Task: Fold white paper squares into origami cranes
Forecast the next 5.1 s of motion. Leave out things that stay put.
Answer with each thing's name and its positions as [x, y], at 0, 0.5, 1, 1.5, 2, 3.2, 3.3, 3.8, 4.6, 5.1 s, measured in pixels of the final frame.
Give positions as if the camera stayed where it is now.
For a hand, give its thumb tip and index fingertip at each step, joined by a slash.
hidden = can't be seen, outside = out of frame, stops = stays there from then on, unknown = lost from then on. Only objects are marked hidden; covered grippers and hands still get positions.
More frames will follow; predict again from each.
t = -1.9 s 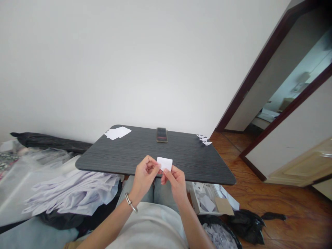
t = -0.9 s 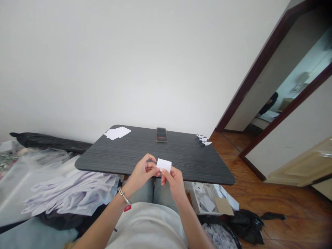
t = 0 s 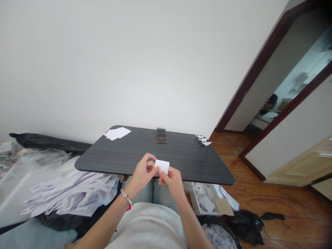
folded white paper square: [162, 167] [160, 165] [157, 163] [160, 164] [161, 163] [160, 165] [161, 166] stops
left hand: [162, 167]/[156, 161] [159, 166]/[153, 158] [155, 163]/[149, 155] [157, 163]/[152, 156] [156, 162]/[156, 156] [159, 167]/[153, 169] [161, 168]/[154, 170] [158, 163]/[160, 161] [157, 167]/[159, 167] [158, 168]/[159, 167]
right hand: [159, 171]/[159, 176] [160, 173]/[160, 176] [161, 171]/[160, 175] [160, 170]/[159, 175] [161, 169]/[160, 174] [163, 167]/[163, 171] [163, 168]/[162, 170] [166, 166]/[165, 166] [161, 172]/[162, 166] [161, 173]/[162, 172]

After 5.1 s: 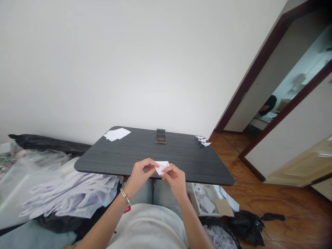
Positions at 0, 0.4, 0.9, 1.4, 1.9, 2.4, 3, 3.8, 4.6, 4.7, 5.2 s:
right hand: [161, 174]/[162, 173] [162, 173]/[164, 173] [165, 168]/[165, 171] [164, 169]/[165, 170] [164, 168]/[165, 171] stops

